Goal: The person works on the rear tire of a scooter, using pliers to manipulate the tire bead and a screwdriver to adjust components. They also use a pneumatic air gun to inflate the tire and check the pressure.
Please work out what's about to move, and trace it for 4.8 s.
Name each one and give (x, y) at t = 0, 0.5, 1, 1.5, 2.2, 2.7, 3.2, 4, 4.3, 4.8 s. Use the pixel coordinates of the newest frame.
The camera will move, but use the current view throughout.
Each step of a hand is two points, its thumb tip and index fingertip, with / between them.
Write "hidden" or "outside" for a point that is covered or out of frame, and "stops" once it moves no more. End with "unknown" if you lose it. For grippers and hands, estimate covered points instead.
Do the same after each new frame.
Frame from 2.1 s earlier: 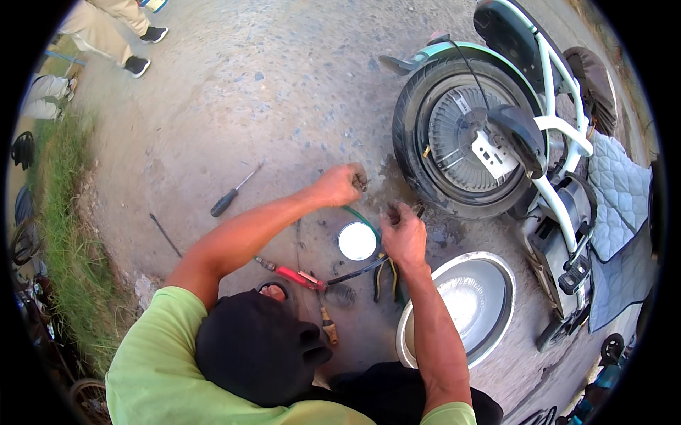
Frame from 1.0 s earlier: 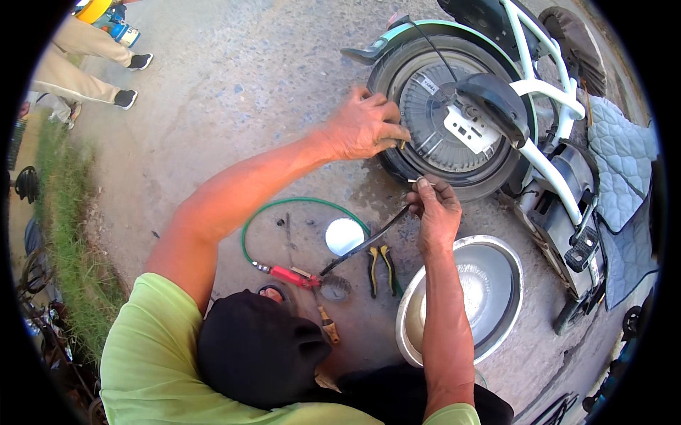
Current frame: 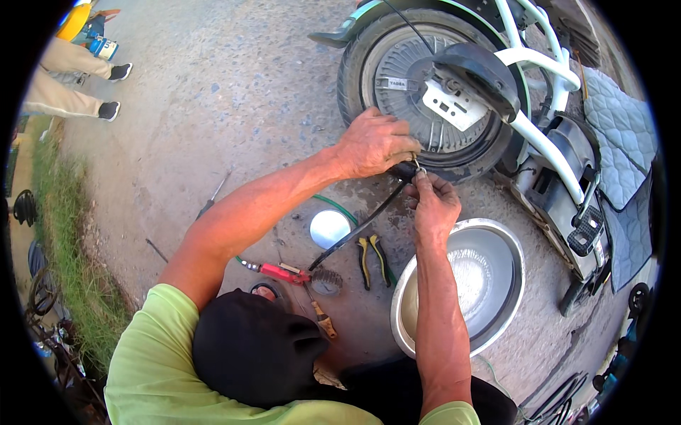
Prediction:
right hand: (421, 172)/(422, 176) (424, 169)/(426, 175) (426, 166)/(424, 172) (423, 167)/(428, 174) (421, 167)/(423, 171) (419, 165)/(420, 169) (421, 165)/(430, 164) (425, 173)/(432, 165) (419, 170)/(430, 162) (419, 163)/(417, 171)

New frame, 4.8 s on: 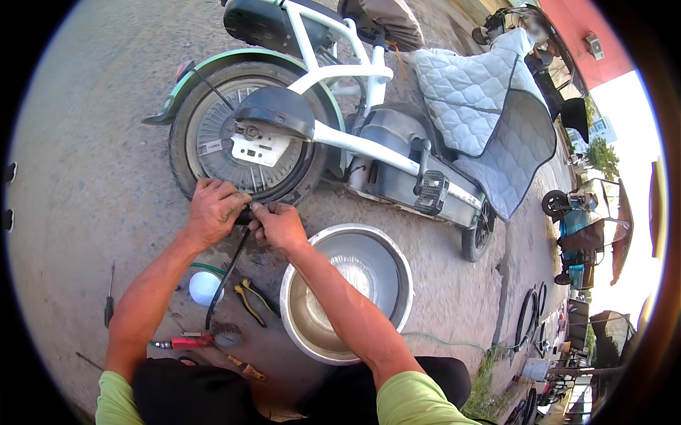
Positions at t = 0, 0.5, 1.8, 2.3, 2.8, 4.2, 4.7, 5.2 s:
left hand: (241, 205)/(247, 198) (243, 208)/(247, 200) (242, 208)/(248, 201) (245, 208)/(249, 198) (246, 209)/(251, 199) (243, 207)/(248, 194) (200, 346)/(201, 321) (198, 351)/(196, 325)
right hand: (255, 204)/(257, 212) (253, 203)/(248, 221) (256, 207)/(259, 221) (266, 202)/(260, 223) (260, 207)/(262, 223) (258, 211)/(260, 198) (258, 206)/(267, 200) (260, 209)/(268, 199)

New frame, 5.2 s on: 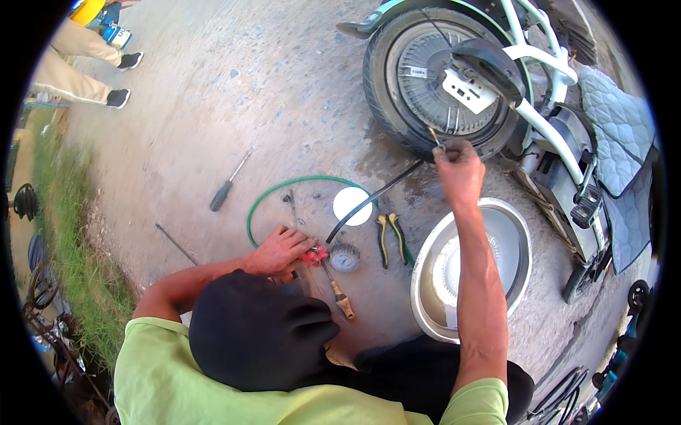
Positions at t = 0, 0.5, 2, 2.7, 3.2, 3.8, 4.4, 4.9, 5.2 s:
red air gun with pressure gauge and black hose: (313, 256) (307, 254) (307, 254) (289, 253) (307, 252) (404, 243) (458, 165) (507, 202) (498, 228)
green air hose: (303, 177) (303, 177) (303, 177) (283, 181) (277, 189) (322, 190) (409, 144) (464, 200) (419, 317)
small metal valve tool: (439, 145) (441, 148) hidden (307, 137) stops
left hand: (302, 265)/(316, 239) (404, 160)/(415, 146) (387, 162)/(391, 148) (258, 251)/(263, 242) (269, 256)/(273, 242) (309, 230)/(304, 223) (398, 122)/(397, 174) (535, 121)/(561, 181) (460, 286)/(453, 292)
right hand: (439, 151)/(449, 146) (439, 151)/(448, 150) (373, 179)/(381, 176) (299, 253)/(299, 239) (288, 258)/(296, 248) (324, 239)/(337, 231) (433, 166)/(442, 135) (469, 204)/(453, 182) (429, 326)/(389, 317)

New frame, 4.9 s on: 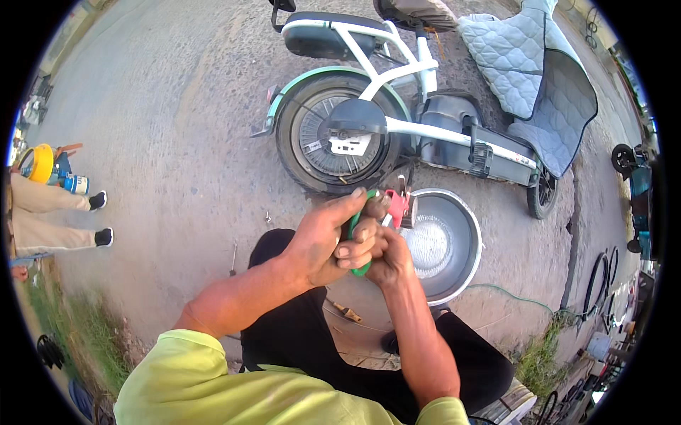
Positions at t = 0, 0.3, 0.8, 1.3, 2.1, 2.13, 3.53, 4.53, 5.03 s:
red air gun with pressure gauge and black hose: (396, 208) (396, 228) (398, 286) (414, 260) (383, 247) (383, 246) (434, 272) (553, 242) (553, 242)
green air hose: (360, 228) (376, 299) (381, 343) (412, 340) (402, 323) (402, 321) (452, 366) (591, 323) (591, 323)
left hand: (355, 191)/(377, 212) (386, 271)/(388, 275) (418, 282)/(409, 296) (437, 276)/(437, 281) (411, 260)/(418, 266) (412, 260)/(417, 266) (496, 302)/(493, 298) (570, 263)/(564, 259) (621, 332)/(618, 331)
right hand: (373, 222)/(356, 217) (381, 300)/(363, 306) (381, 361)/(388, 366) (437, 323)/(406, 325) (402, 317)/(387, 323) (400, 316)/(387, 322) (450, 353)/(433, 361) (581, 355)/(573, 353) (545, 417)/(544, 417)

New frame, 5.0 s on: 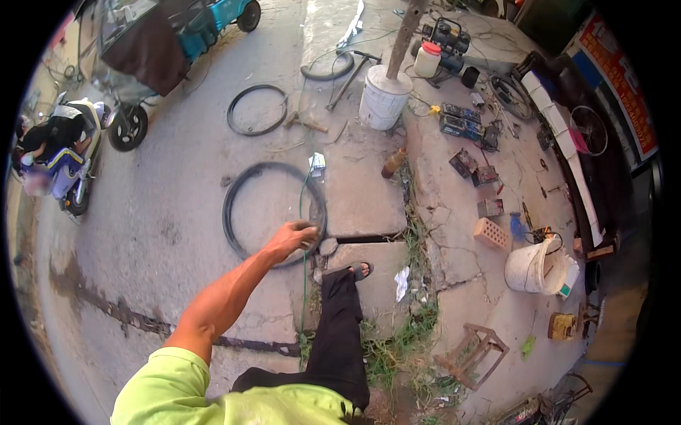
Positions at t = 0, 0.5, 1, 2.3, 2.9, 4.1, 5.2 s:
red air gun with pressure gauge and black hose: (241, 406) (241, 406) (241, 406) (241, 406) (241, 406) (248, 414) outside
green air hose: (304, 282) (304, 282) (304, 282) (304, 282) (304, 282) outside outside
left hand: (310, 230)/(313, 232) (403, 117)/(403, 124) (425, 113)/(423, 118) (402, 115)/(397, 120) (404, 102)/(401, 101) outside outside
right hand: (409, 419)/(405, 424) (443, 151)/(436, 152) (442, 106)/(443, 108) (453, 174)/(453, 182) (291, 283)/(289, 279) (250, 410)/(247, 408) outside

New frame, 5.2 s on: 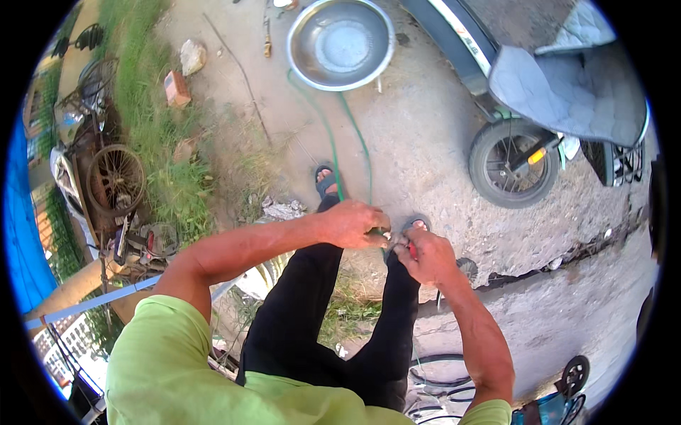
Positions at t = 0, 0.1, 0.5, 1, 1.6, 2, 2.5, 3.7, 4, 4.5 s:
red air gun with pressure gauge and black hose: (414, 251) (415, 240) (366, 150) (293, 69) (264, 36) (287, 12) outside (386, 36) stops
green air hose: (375, 228) (358, 211) (243, 85) (218, 42) outside (271, 1) (280, 24) (320, 1) (324, 3) outside
left hand: (381, 242)/(379, 233) (350, 219)/(351, 208) (236, 95)/(242, 100) (232, 19)/(233, 24) (243, 29)/(251, 26) (277, 17)/(283, 17) (301, 3)/(300, 11) outside outside outside
right hand: (401, 251)/(406, 240) (400, 239)/(403, 231) (354, 144)/(371, 159) (270, 74)/(288, 86) (253, 32)/(257, 43) (280, 16)/(290, 17) (302, 5)/outside outside outside outside

